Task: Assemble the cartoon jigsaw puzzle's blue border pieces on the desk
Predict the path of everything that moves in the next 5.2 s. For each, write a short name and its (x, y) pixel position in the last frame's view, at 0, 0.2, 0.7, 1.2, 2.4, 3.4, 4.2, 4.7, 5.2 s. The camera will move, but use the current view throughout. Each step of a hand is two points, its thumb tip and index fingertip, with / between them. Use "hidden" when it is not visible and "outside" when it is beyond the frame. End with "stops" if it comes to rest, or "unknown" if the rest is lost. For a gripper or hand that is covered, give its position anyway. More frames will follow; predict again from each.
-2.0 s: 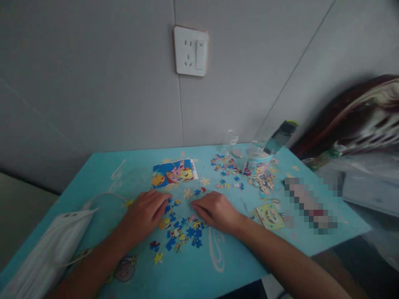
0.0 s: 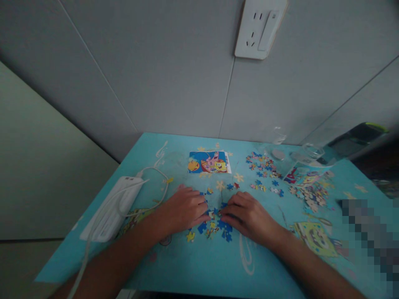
blue and pink puzzle piece: hidden hidden (215, 212) (217, 210) (211, 198) (198, 180) (201, 185) stops
left hand: (209, 218)/(200, 213) (209, 218)/(202, 213) (208, 214)/(206, 214) (215, 220)/(214, 208) (209, 203)/(209, 196) (196, 186)/(196, 178) (200, 190)/(201, 184) stops
right hand: (223, 220)/(221, 215) (218, 220)/(215, 211) (221, 218)/(223, 213) (220, 212)/(218, 210) (217, 216)/(215, 210) (235, 197)/(230, 194) (229, 201)/(224, 197) (211, 220)/(204, 210) (201, 232)/(193, 224)

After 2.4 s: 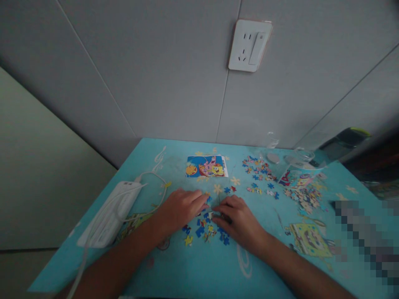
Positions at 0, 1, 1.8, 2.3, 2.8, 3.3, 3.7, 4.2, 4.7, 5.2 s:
blue and pink puzzle piece: (209, 202) (195, 184) (198, 189) (197, 188) (198, 190) (200, 189) (202, 192) (206, 198) stops
bunch of blue puzzle pieces: (210, 228) (210, 228) (210, 228) (207, 229) (209, 226) (211, 224) (213, 224) (221, 230) stops
left hand: (206, 206)/(206, 200) (193, 190)/(194, 183) (198, 194)/(199, 188) (196, 191)/(197, 186) (198, 192)/(198, 186) (199, 194)/(200, 188) (201, 197)/(202, 190) (205, 203)/(208, 194) (191, 217)/(180, 209) (192, 213)/(190, 206)
right hand: (214, 220)/(213, 213) (231, 200)/(227, 198) (226, 204)/(221, 200) (208, 223)/(201, 214) (198, 236)/(190, 228) (200, 244)/(199, 241) (212, 234)/(212, 231) (226, 207)/(223, 203) (227, 207)/(225, 205) (228, 204)/(226, 205)

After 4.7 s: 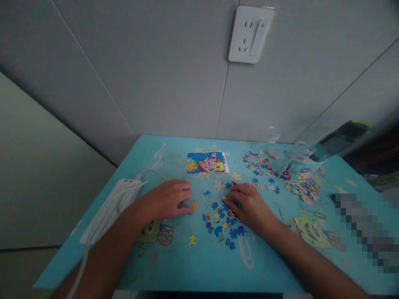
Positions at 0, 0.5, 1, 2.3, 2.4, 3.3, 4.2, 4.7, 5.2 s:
orange puzzle piece: (195, 205) (195, 204) (197, 202) (201, 205) (201, 205) (199, 206) (200, 207) (203, 212) (205, 218)
yellow and blue puzzle piece: hidden (224, 198) (225, 196) (206, 203) (205, 203) (204, 205) hidden hidden hidden
left hand: (193, 213)/(182, 205) (194, 208)/(191, 202) (195, 204)/(193, 203) (200, 208)/(196, 205) (200, 208)/(196, 205) (199, 209)/(195, 205) (198, 206)/(199, 206) (200, 208)/(202, 211) (205, 212)/(209, 210)
right hand: (228, 202)/(227, 200) (229, 200)/(227, 200) (230, 198)/(226, 198) (211, 203)/(207, 199) (208, 206)/(206, 201) (208, 209)/(205, 204) (228, 194)/(225, 194) (235, 194)/(232, 191) (235, 217)/(231, 212)

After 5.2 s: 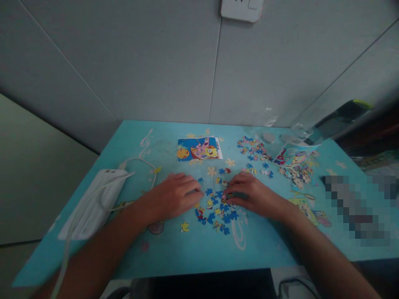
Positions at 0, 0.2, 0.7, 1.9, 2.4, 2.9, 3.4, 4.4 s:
left hand: (197, 200)/(201, 197) (200, 202)/(209, 191) (205, 209)/(216, 200) (205, 214)/(216, 211) (207, 215)/(216, 212) (209, 216)/(217, 214) stops
right hand: (228, 203)/(224, 198) (231, 201)/(229, 200) (229, 203)/(227, 201) (237, 196)/(234, 191) (238, 194)/(235, 193) (241, 188)/(233, 183) (239, 188)/(234, 185) (236, 185)/(231, 180)

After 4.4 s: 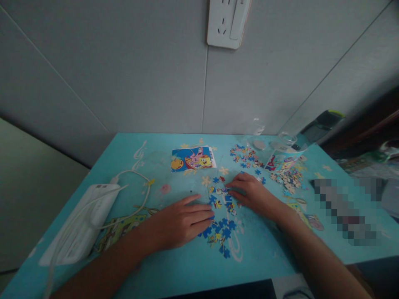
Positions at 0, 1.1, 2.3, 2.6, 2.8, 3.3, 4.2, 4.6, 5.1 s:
blue and white puzzle piece: hidden (208, 210) (190, 186) (190, 186) (189, 186) (189, 187) stops
left hand: (204, 228)/(214, 225) (204, 214)/(211, 205) (189, 191)/(190, 184) (188, 191)/(189, 185) (189, 191)/(188, 185) (189, 192)/(188, 187) (189, 191)/(189, 186) (189, 192)/(189, 187) (190, 194)/(190, 189)
right hand: (231, 193)/(225, 188) (212, 209)/(208, 209) (223, 202)/(213, 200) (220, 214)/(213, 211) (220, 235)/(217, 234) (214, 246)/(213, 241) (211, 234)/(201, 231) (213, 233)/(204, 233) (215, 231)/(211, 228)

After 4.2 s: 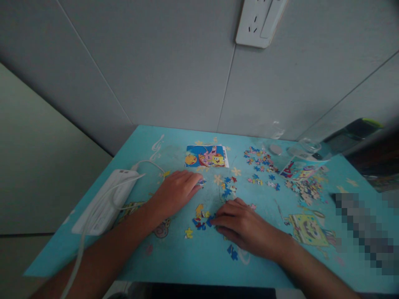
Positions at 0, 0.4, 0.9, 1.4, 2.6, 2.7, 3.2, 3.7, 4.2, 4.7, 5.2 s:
blue and white puzzle piece: (202, 183) (202, 184) (204, 185) (205, 185) (214, 205) (212, 200) (209, 191) (210, 196) stops
multicolored puzzle piece: hidden hidden hidden (221, 226) (221, 203) (224, 198) (240, 190) hidden hidden hidden hidden
left hand: (201, 187)/(201, 182) (201, 188)/(201, 183) (202, 190)/(202, 185) (203, 190)/(203, 185) (213, 210)/(211, 204) (210, 204)/(210, 198) (206, 196)/(211, 191) (203, 198)/(211, 192) (197, 211)/(201, 200) (201, 206)/(198, 203) (201, 203)/(202, 204)
right hand: (220, 232)/(210, 227) (222, 231)/(213, 229) (224, 229)/(220, 226) (224, 229)/(222, 228) (223, 207)/(222, 202) (227, 202)/(226, 198) (245, 192)/(239, 192) (241, 209)/(239, 200) (244, 200)/(242, 198) (247, 191)/(245, 193) (235, 191)/(233, 188)

